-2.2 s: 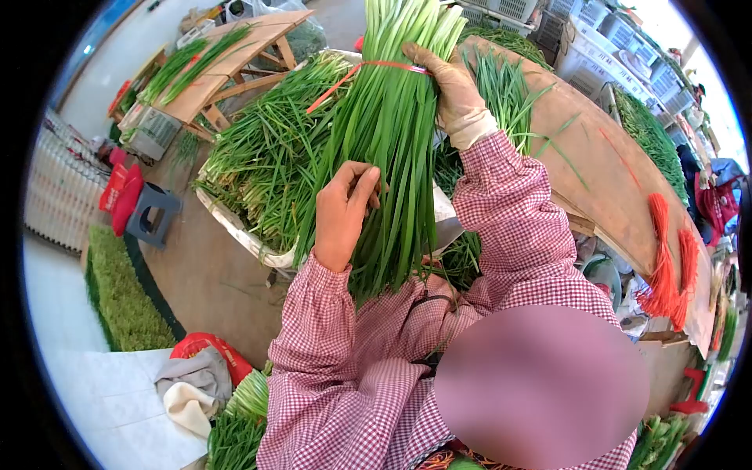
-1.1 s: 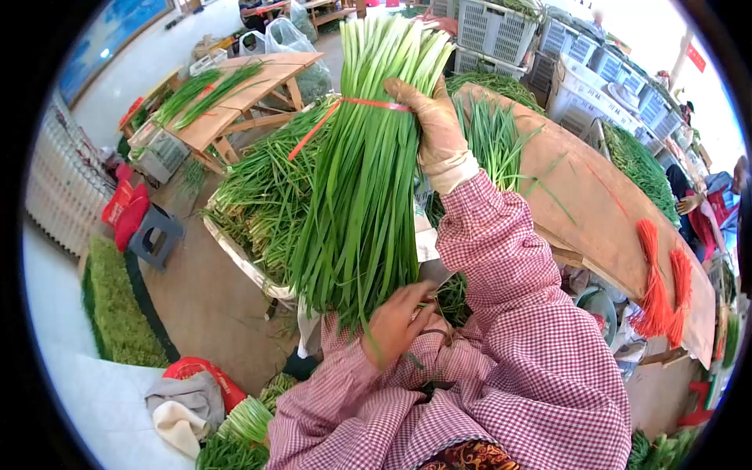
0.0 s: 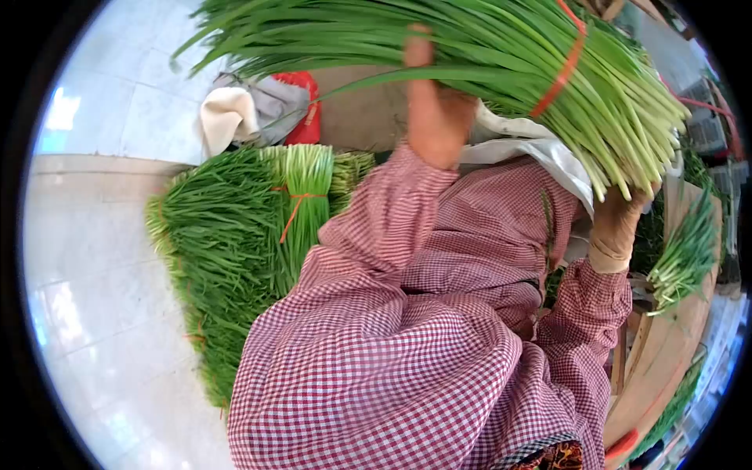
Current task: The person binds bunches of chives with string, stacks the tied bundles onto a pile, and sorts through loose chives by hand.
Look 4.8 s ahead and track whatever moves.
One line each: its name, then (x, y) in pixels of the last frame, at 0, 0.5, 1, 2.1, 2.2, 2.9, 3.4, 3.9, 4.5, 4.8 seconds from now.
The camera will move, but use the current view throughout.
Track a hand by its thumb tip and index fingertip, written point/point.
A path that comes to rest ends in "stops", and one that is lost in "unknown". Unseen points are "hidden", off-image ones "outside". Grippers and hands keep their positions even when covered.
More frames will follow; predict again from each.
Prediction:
chive bundle tied with red string: (482, 53) (177, 143) (235, 173) (246, 175) (249, 177) (254, 176) (261, 180) hidden hidden hidden
left hand: (403, 39)/(434, 16) (158, 160)/(175, 147) (225, 184)/(236, 191) (238, 186)/(257, 203) (228, 153)/(240, 148) (280, 153)/(283, 149) (237, 168)/(243, 161) (551, 93)/(557, 81) (696, 234)/(701, 209) (698, 264)/(704, 246)
right hand: (644, 183)/(628, 141) (516, 156)/(510, 132) (518, 154)/(512, 132) (522, 158)/(515, 136) (523, 158)/(515, 136) (521, 160)/(516, 138) (523, 160)/(519, 138) (604, 241)/(595, 218) (675, 338)/(676, 342) (685, 308)/(692, 309)

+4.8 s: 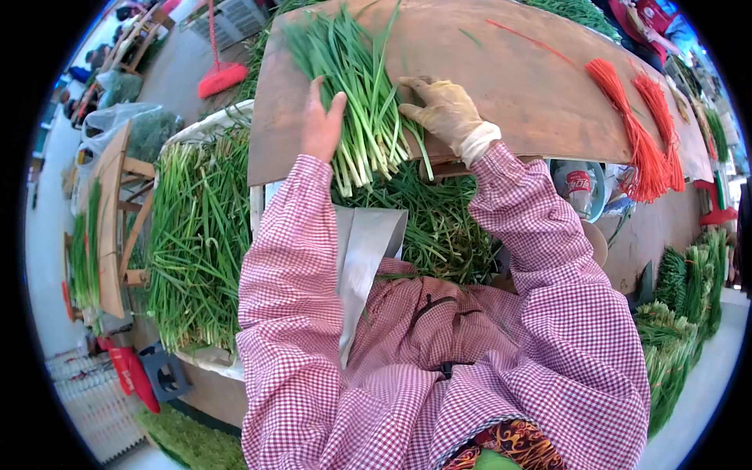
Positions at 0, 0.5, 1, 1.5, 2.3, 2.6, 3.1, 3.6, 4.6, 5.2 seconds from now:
bunch of loose chives: (356, 94) (391, 92) (392, 81) (391, 89) (372, 95) (372, 95) (372, 95) (385, 73) (407, 93) (409, 102)
left hand: (340, 95)/(318, 80) (352, 88)/(338, 57) (411, 101)/(421, 82) (408, 103)/(418, 80) (332, 124)/(332, 92) (330, 117)/(335, 90) (345, 107)/(350, 79) (381, 91)/(388, 68) (394, 114)/(353, 90) (389, 140)/(367, 100)
right hand: (404, 104)/(406, 79) (466, 100)/(462, 77) (429, 126)/(431, 118) (448, 331)/(443, 325) (358, 181)/(346, 164) (347, 211)/(341, 199) (410, 240)/(406, 211) (358, 143)/(357, 134) (448, 156)/(456, 164) (426, 142)/(442, 137)

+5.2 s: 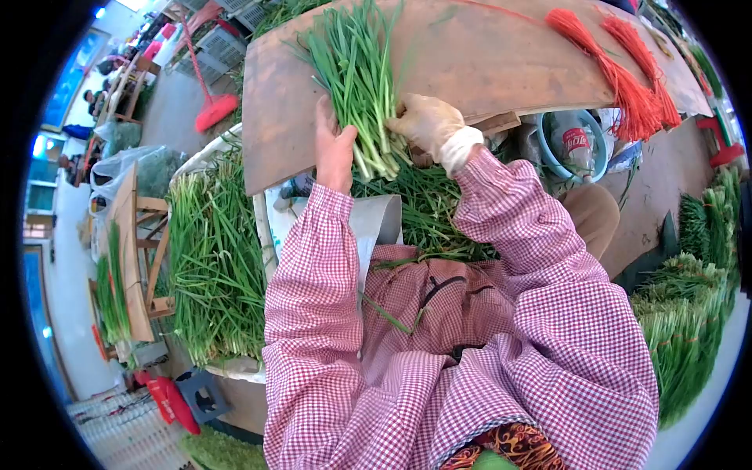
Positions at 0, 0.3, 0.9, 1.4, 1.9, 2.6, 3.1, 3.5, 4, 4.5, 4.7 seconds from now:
bunch of loose chives: (358, 88) (367, 119) (363, 119) (363, 122) (364, 123) (364, 134) (387, 127) (385, 138) (387, 135) (402, 162) (402, 148)
left hand: (354, 127)/(330, 98) (350, 169)/(332, 152) (354, 171)/(362, 166) (355, 167)/(366, 164) (366, 168)/(361, 161) (364, 170)/(356, 159) (358, 171)/(374, 158) (383, 157)/(391, 152) (354, 144)/(375, 145) (381, 177)/(400, 170) (396, 174)/(403, 164)
right hand: (389, 122)/(406, 115) (417, 144)/(425, 154) (427, 149)/(419, 159) (433, 151)/(423, 154) (406, 151)/(403, 159) (395, 171)/(390, 165) (429, 150)/(418, 151) (417, 183)/(408, 182) (417, 143)/(407, 154) (430, 197)/(416, 200) (416, 195)/(408, 193)

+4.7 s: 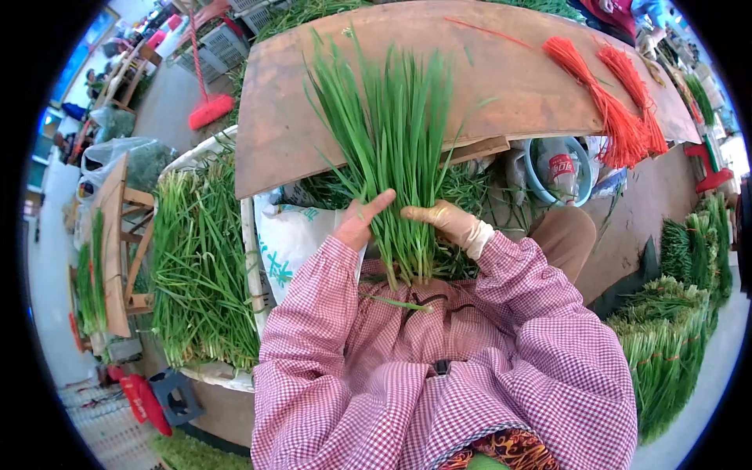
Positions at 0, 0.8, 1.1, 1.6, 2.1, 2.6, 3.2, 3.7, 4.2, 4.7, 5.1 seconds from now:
bunch of loose chives: (396, 164) outside outside (434, 94) (425, 182) (408, 189) (408, 189) (414, 200) (408, 212) (404, 192) (414, 188)
left hand: (388, 190)/(394, 180) (438, 66)/(422, 36) (427, 65)/(413, 45) (456, 162)/(457, 151) (435, 226)/(455, 205) (391, 210)/(443, 198) (385, 196)/(437, 193) (386, 204)/(424, 201) (370, 204)/(413, 196) (374, 216)/(427, 206) (412, 231)/(434, 221)
right hand: (405, 211)/(396, 209) (417, 72)/(404, 46) (401, 77)/(385, 54) (472, 211)/(461, 192) (537, 85)/(507, 68) (441, 124)/(429, 115) (411, 108)/(404, 95) (398, 141)/(403, 142) (463, 126)/(448, 120) unknown

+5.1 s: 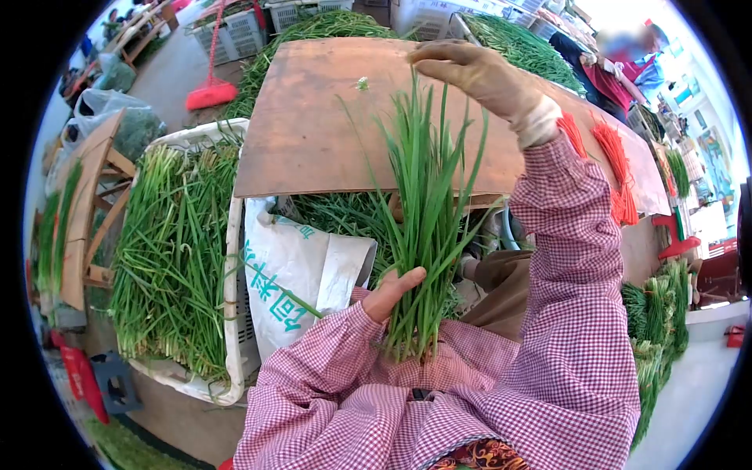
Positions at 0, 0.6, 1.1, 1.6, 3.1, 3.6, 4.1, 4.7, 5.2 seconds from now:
bunch of loose chives: (425, 229) (448, 231) (442, 226) hidden (424, 181) (395, 166) (340, 134) (346, 156) (364, 175)
left hand: (420, 269)/(434, 261) (447, 297)/(451, 274) (442, 290)/(448, 268) unknown
right hand: (427, 64)/(425, 56) (404, 83)/(407, 90) outside unknown

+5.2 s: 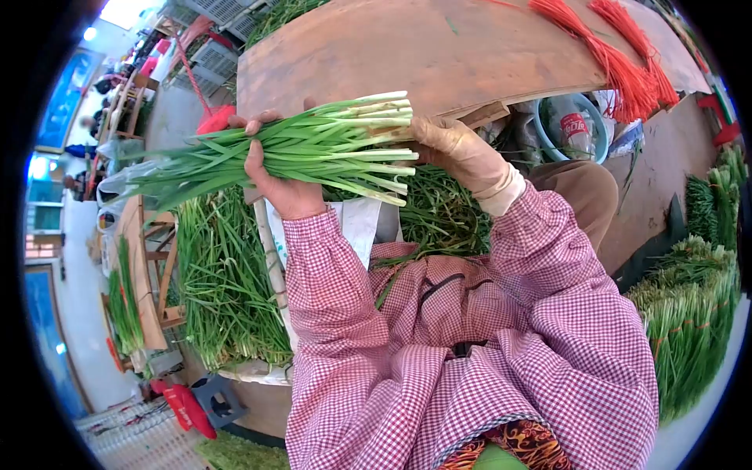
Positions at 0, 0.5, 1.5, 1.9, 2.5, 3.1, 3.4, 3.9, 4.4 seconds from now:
bunch of loose chives: (300, 150) (310, 154) (307, 170) (254, 183) (275, 161) (295, 116) (351, 95) (387, 115) (394, 112)
left hand: (259, 145)/(236, 120) (272, 148)/(248, 122) (258, 166)/(243, 143) (223, 178)/(211, 162) (236, 139)/(234, 126) (312, 94)/(306, 91) (320, 113)/(329, 111) (379, 149)/(413, 151) (417, 139)/(436, 132)
right hand: (413, 129)/(389, 133) (397, 151)/(382, 143) (412, 163)/(384, 155) (463, 170)/(461, 154) (443, 203)/(451, 210) (375, 190)/(381, 133) (401, 173)/(385, 177) (423, 154)/(396, 182) (475, 157)/(478, 161)

